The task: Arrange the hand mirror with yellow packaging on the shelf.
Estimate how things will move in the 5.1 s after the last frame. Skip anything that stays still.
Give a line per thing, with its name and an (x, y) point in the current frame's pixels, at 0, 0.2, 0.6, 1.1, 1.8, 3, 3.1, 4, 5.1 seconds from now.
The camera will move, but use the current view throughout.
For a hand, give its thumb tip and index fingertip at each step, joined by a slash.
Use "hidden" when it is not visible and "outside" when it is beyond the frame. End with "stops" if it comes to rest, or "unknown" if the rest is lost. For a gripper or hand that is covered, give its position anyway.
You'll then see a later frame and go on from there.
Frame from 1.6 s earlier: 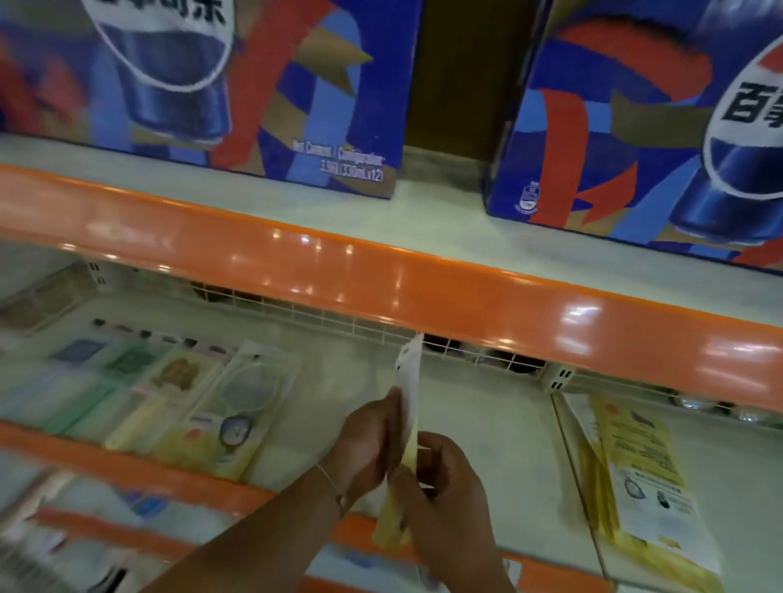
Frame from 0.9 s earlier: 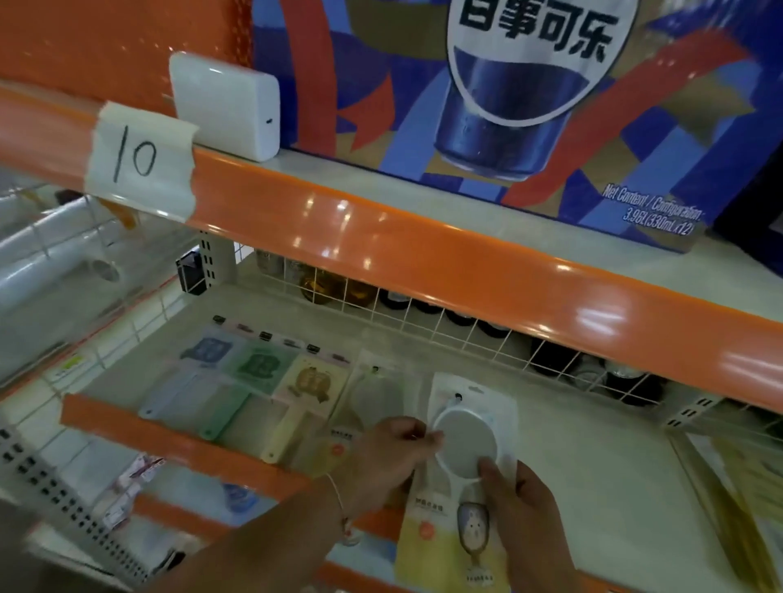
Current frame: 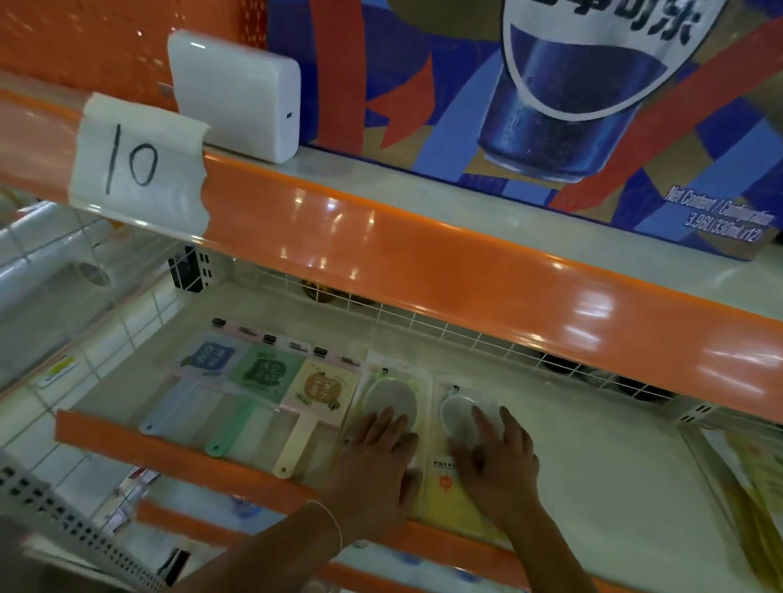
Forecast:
green hand mirror in yellow packaging: (763, 489) (763, 489) (763, 489) (763, 489) (763, 489) (672, 489) (661, 485) (505, 462) (430, 464)
left hand: (413, 477)/(408, 449) (414, 476)/(408, 447) (417, 484)/(407, 445) (417, 477)/(407, 453) (715, 500)/(690, 470) (728, 496)/(739, 490) (700, 476)/(706, 468) (452, 439)/(453, 384) (366, 409)/(360, 437)
right hand: (456, 440)/(477, 408) (458, 444)/(460, 414) (453, 445)/(457, 423) (455, 455)/(452, 449) (765, 516)/(772, 505) (747, 562)/(736, 522) outside/(766, 522) (494, 476)/(492, 458) (444, 456)/(461, 429)

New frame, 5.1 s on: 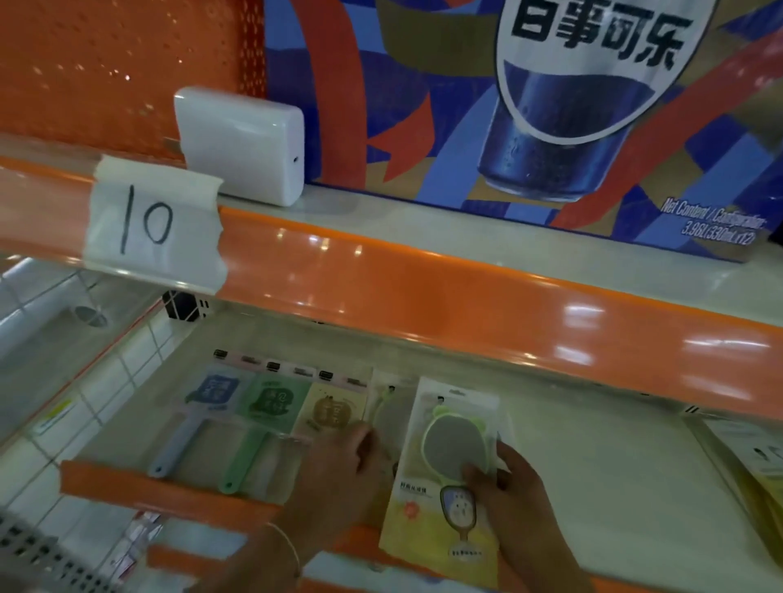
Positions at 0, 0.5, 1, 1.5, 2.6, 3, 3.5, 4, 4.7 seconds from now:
green hand mirror in yellow packaging: (445, 479) (401, 450) (397, 451) (395, 451) (390, 448) stops
green hand mirror in yellow packaging: (759, 465) (759, 465) (759, 465) (759, 465) (759, 465) (759, 465) (768, 498) (697, 451) (542, 447)
left hand: (379, 432)/(376, 461) (328, 456)/(331, 439) (328, 462)/(328, 441) (327, 463)/(326, 439) (648, 448)/(636, 422) (780, 503)/(757, 469) (771, 520)/(743, 489) (746, 463)/(738, 478) (582, 442)/(593, 452)
right hand: (461, 471)/(474, 443) (418, 432)/(430, 420) (412, 438)/(430, 440) (412, 445)/(425, 450) (701, 479)/(705, 463) outside outside (778, 501)/(758, 493) (607, 542)/(582, 469)

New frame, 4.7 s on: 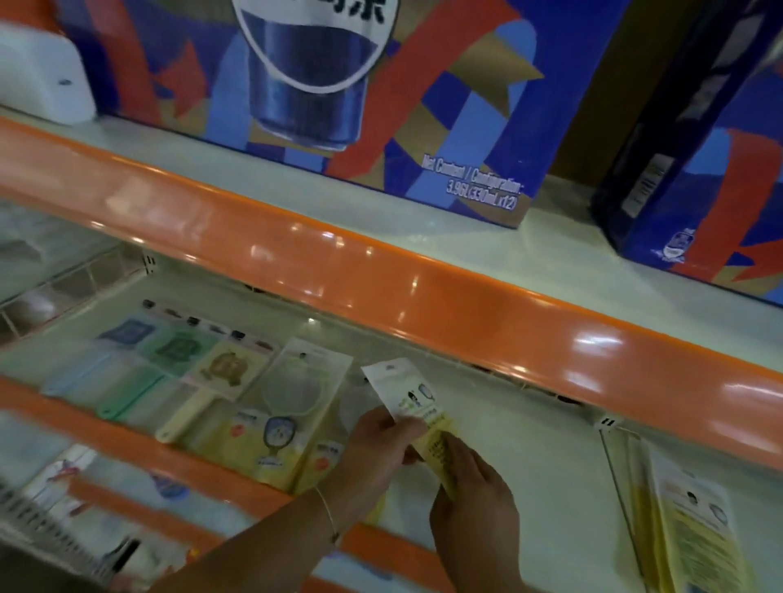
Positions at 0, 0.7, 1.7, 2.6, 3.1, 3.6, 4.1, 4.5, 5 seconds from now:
green hand mirror in yellow packaging: (422, 428) (400, 467) (339, 465) (287, 414) (282, 410) stops
left hand: (427, 414)/(434, 424) (371, 397)/(377, 426) (331, 431)/(339, 417) (203, 393)/(227, 378) (207, 403)/(225, 390) (209, 403)/(224, 390) (209, 399)/(223, 389) (247, 382)/(259, 369) (491, 425)/(485, 396)
right hand: (443, 517)/(439, 446) (406, 489)/(397, 484) (359, 449)/(348, 467) (313, 397)/(316, 398) (297, 393)/(316, 408) (300, 395)/(322, 407) (305, 394)/(333, 391) (346, 400)/(363, 391) (547, 469)/(563, 460)

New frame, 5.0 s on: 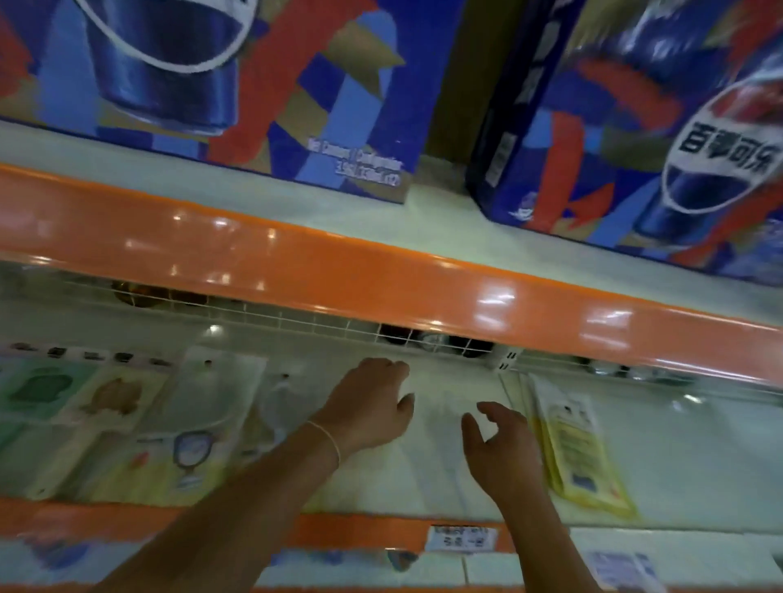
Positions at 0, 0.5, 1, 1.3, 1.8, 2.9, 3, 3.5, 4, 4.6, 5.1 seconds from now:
yellow hand mirror in yellow packaging: (577, 443) (577, 443) (572, 441) (553, 417) (448, 423) (352, 479) (359, 472) (373, 442) stops
left hand: (413, 388)/(405, 364) (539, 442)/(526, 420) (539, 455)/(526, 426) (542, 408)/(536, 425) (428, 372)/(455, 384) (324, 431)/(313, 458) (320, 425)/(314, 439) (318, 470)/(308, 450) (320, 483)/(315, 455) (320, 481)/(310, 449) (321, 478)/(309, 448)
right hand: (464, 415)/(476, 404) (551, 456)/(577, 441) (581, 454)/(570, 456) (572, 449)/(568, 456) (474, 471)/(467, 475) (360, 463)/(371, 442) (365, 454)/(379, 429) (374, 424)/(394, 396) (357, 429)/(369, 412) (346, 435)/(372, 412) (348, 438)/(374, 410)

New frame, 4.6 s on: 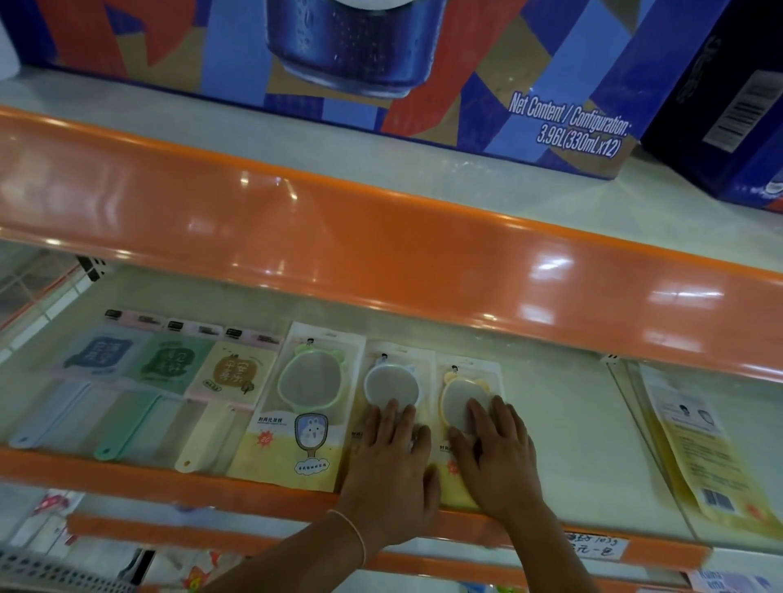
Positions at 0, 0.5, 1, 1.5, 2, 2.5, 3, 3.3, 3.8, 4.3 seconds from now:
pink hand mirror in yellow packaging: (705, 445) (705, 445) (705, 445) (705, 445) (705, 445) (692, 445) (657, 437) (608, 439) (515, 459) (433, 450)
left hand: (431, 472)/(415, 436) (432, 470)/(413, 435) (435, 467)/(415, 431) (454, 462)/(437, 441) (610, 411)/(590, 385) (689, 459)/(662, 430) (684, 420)/(683, 443) (602, 418)/(607, 417) (512, 416)/(518, 409) (433, 413)/(436, 416)
right hand: (459, 428)/(473, 400) (459, 431)/(475, 398) (461, 432)/(473, 403) (476, 439)/(471, 409) (641, 423)/(644, 413) (693, 467)/(698, 476) (695, 486)/(681, 482) (639, 492)/(620, 490) (554, 447)/(541, 423) (419, 520)/(439, 413)

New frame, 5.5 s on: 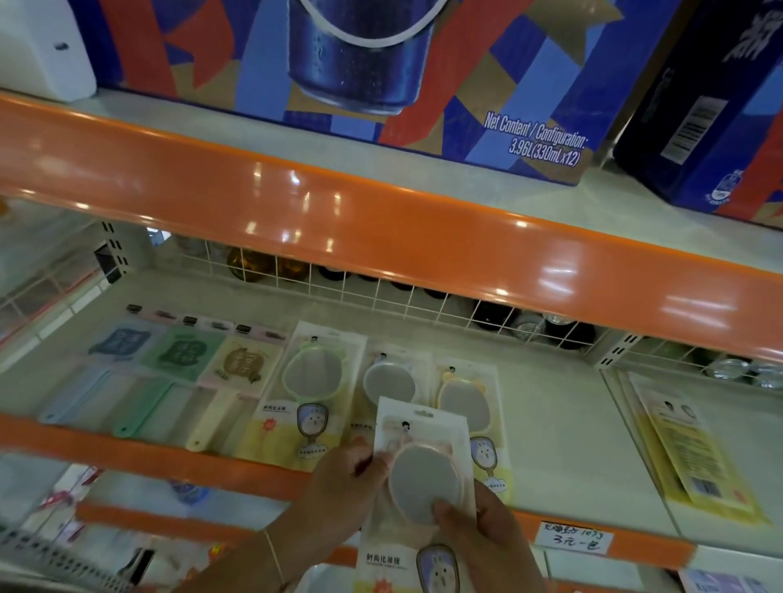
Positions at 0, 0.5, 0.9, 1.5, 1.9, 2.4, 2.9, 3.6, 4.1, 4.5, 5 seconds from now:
pink hand mirror in yellow packaging: (420, 507) (494, 498) (567, 459) (548, 443) (545, 441) (554, 441) (556, 442) (551, 441) (553, 445) (570, 455) (570, 455)
left hand: (388, 448)/(387, 482) (454, 428)/(446, 455) (481, 459)/(467, 433) (488, 468)/(473, 432) (486, 470)/(471, 434) (488, 471)/(470, 434) (487, 472)/(470, 434) (486, 471)/(469, 435) (486, 472)/(466, 436) (618, 421)/(583, 391) (691, 448)/(668, 423)
right hand: (433, 512)/(430, 479) (504, 489)/(512, 458) (578, 449)/(579, 432) (545, 442)/(542, 412) (540, 440)/(539, 411) (547, 447)/(536, 415) (545, 452)/(534, 418) (537, 450)/(531, 421) (541, 453)/(537, 422) (666, 435)/(676, 420) (670, 457)/(716, 445)

